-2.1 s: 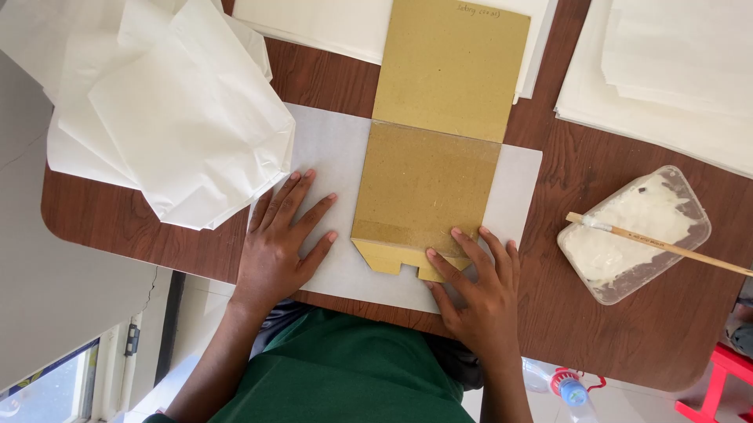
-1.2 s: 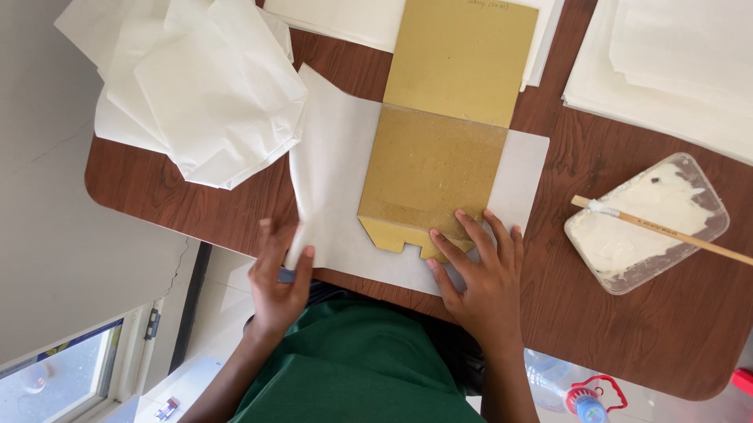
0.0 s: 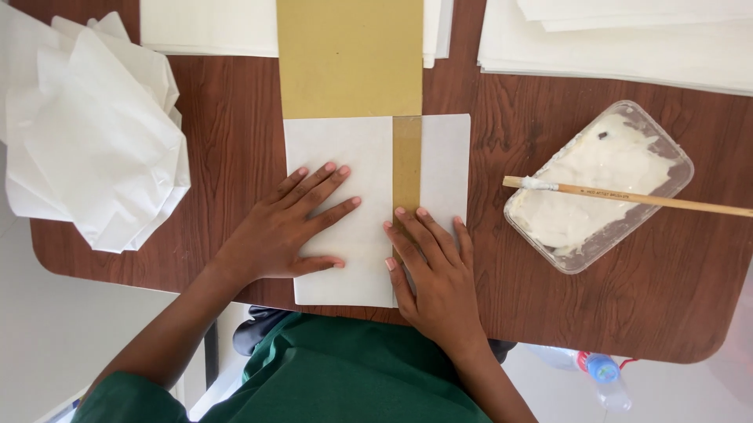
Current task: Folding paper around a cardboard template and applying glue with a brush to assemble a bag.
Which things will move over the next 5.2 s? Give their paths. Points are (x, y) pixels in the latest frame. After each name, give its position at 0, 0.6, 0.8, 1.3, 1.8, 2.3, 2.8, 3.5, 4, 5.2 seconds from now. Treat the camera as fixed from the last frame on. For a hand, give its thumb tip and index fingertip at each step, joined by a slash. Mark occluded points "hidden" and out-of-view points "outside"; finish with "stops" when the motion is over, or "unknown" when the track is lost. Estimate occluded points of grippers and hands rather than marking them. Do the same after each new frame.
white paper sheet: (376, 209) (371, 214) (364, 216) (350, 226) (349, 216) (364, 215) (353, 217) (326, 219) (329, 215) (329, 210)
left hand: (348, 261)/(363, 201) (337, 262)/(356, 213) (324, 206)/(344, 197) (310, 160)/(339, 170) (337, 182)/(343, 172) (351, 187)/(359, 163) (352, 191)/(359, 164) (344, 188)/(347, 162) (343, 184)/(361, 160) (328, 138)/(348, 141)
right hand: (392, 259)/(384, 226) (410, 257)/(383, 226) (405, 254)/(382, 230) (294, 299)/(286, 239) (284, 350)/(263, 311) (406, 264)/(455, 234) (389, 269)/(453, 229) (371, 234)/(378, 193) (367, 240)/(359, 201) (339, 340)/(343, 275)

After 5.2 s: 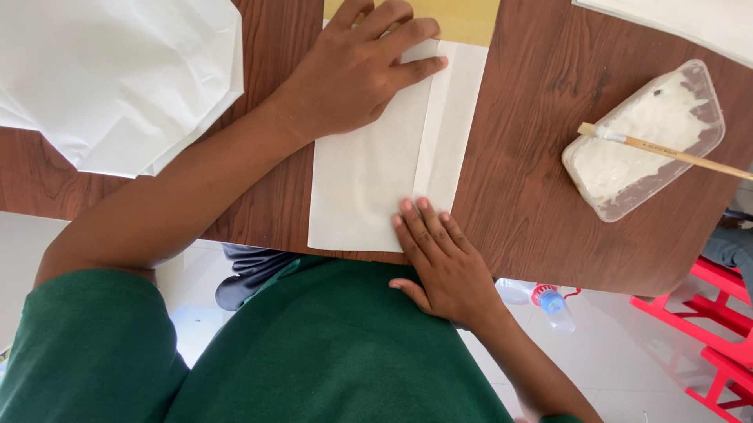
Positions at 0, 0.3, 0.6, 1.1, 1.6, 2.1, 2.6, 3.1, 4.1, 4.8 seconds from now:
white paper sheet: (394, 143) (396, 144) (397, 142) (395, 139) (395, 140) (401, 141) (396, 146) (396, 137) (403, 125) (404, 127)
left hand: (411, 52)/(439, 60) (414, 52)/(436, 47) (399, 57)/(438, 45) (415, 62)/(436, 45) (419, 58)/(437, 46) (428, 70)/(435, 44) (415, 61)/(435, 49) (414, 114)/(435, 41) (417, 188)/(432, 48) (412, 198)/(454, 58)
right hand: (387, 285)/(393, 218) (416, 285)/(398, 239) (496, 206)/(468, 182) (412, 228)/(419, 162) (409, 276)/(400, 233) (442, 296)/(425, 277) (446, 134)/(455, 79) (432, 140)/(449, 68) (446, 124)/(454, 59) (415, 141)/(454, 59)

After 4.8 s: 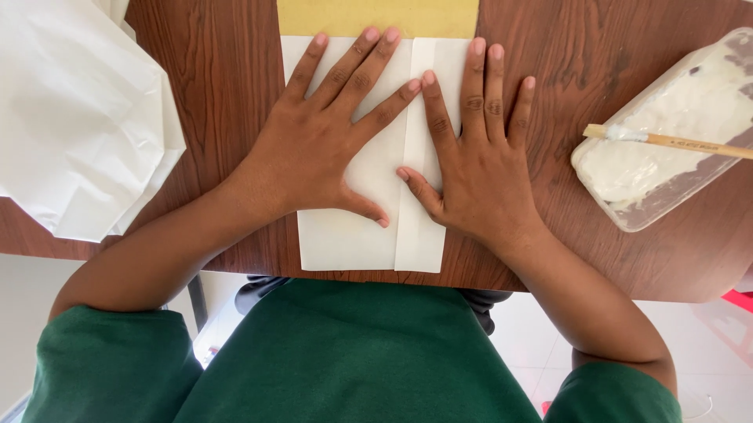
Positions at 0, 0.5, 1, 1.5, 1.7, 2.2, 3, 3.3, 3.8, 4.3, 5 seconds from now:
white paper sheet: (376, 155) (371, 166) (371, 168) (366, 183) (365, 186) (388, 179) (377, 182) (383, 177) (401, 171) (400, 165) (393, 177)
wooden glue brush: (674, 142) (674, 142) (674, 142) (674, 142) (674, 142) (674, 142) (737, 138) outside outside outside outside
left hand: (393, 230)/(423, 74) (386, 109)/(408, 93) (367, 102)/(407, 93) (365, 110)/(392, 74) (361, 109)/(390, 85) (395, 194)/(393, 79) (407, 150)/(378, 82) (407, 142)/(401, 90) (418, 101)/(415, 79) (412, 87)/(413, 77) (396, 177)/(405, 76)
right hand: (391, 168)/(427, 72) (419, 143)/(441, 65) (373, 301)/(366, 232) (371, 253)/(384, 223) (411, 256)/(412, 231) (526, 265)/(538, 240) outside outside outside outside outside

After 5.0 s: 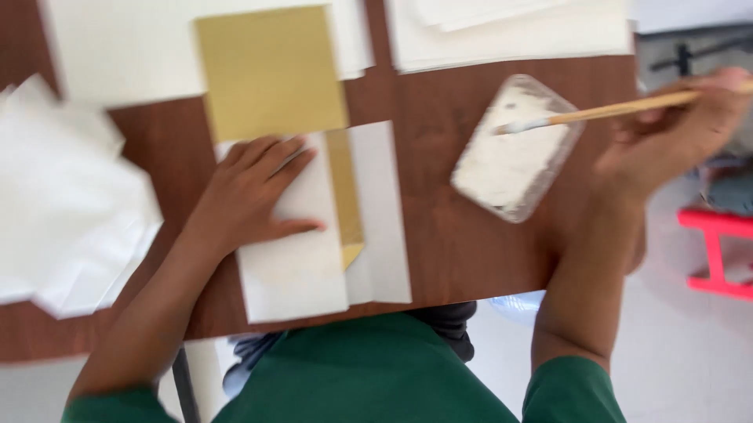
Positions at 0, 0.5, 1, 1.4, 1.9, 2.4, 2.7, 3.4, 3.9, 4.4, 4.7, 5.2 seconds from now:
wooden glue brush: (624, 108) (403, 163) (340, 256) (371, 251) (386, 191) (357, 248) (364, 231) (384, 171) (359, 219) (381, 155) (398, 187) (365, 229)
left hand: (322, 224)/(307, 153) (322, 249)/(299, 151) (323, 242)/(299, 145) (323, 250)/(296, 145) stops
right hand: (735, 82)/(692, 103) (426, 149)/(423, 152) (344, 287)/(378, 260) (360, 266)/(395, 254) (393, 197)/(402, 193) (360, 266)/(380, 249) (369, 244)/(388, 226) (397, 175)/(404, 171) (373, 244)/(385, 217) (412, 146)/(414, 156) (392, 187)/(400, 175) (366, 241)/(378, 220)

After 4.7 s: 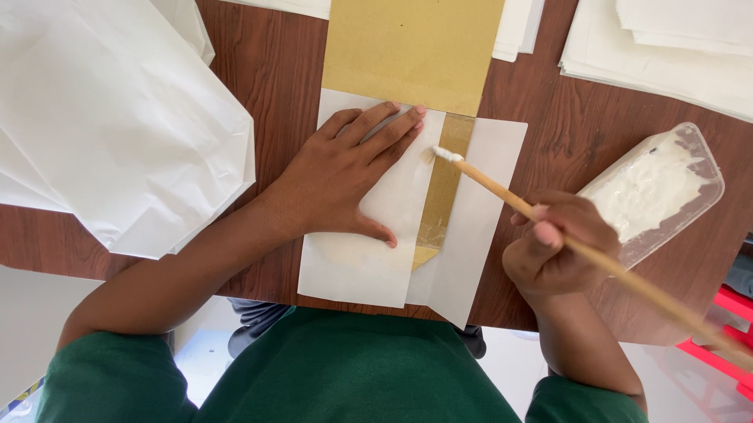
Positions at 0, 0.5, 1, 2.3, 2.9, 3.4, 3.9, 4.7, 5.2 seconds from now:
wooden glue brush: (585, 253) (531, 290) (538, 288) (553, 291) (557, 276) (559, 289) (577, 281) (562, 309) (631, 211)
right hand: (549, 234)/(544, 213) (501, 287)/(510, 260) (504, 284)/(511, 254) (538, 277)/(533, 262) (533, 266)/(532, 239) (542, 279)/(533, 255) (550, 274)/(528, 255) (542, 306)/(528, 273) outside/(714, 265)

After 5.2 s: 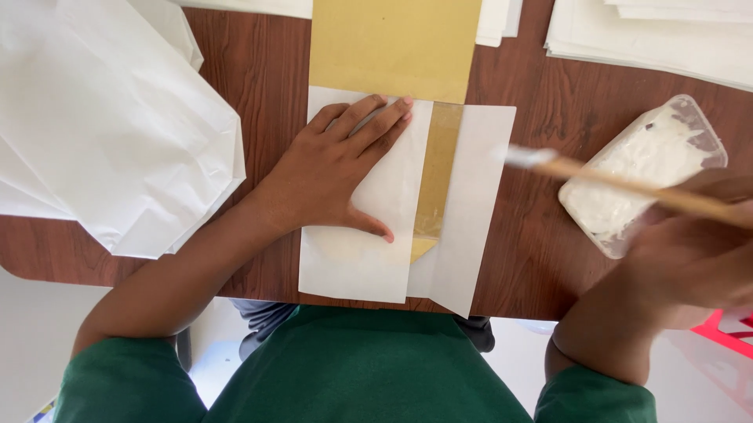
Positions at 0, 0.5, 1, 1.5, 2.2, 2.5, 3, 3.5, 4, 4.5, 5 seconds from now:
white paper sheet: (400, 197) (396, 205) (402, 200) (403, 200) (413, 196) (415, 189) (419, 184) (417, 182) stops
wooden glue brush: (629, 186) (718, 193) outside outside outside outside (577, 325) (545, 334) (535, 309) (549, 308) (587, 253)
left hand: (396, 238)/(404, 114) (380, 157)/(406, 117) (396, 154)/(415, 123) (397, 152)/(416, 121) (403, 189)/(426, 116) (393, 232)/(425, 107) (406, 244)/(421, 106) stops

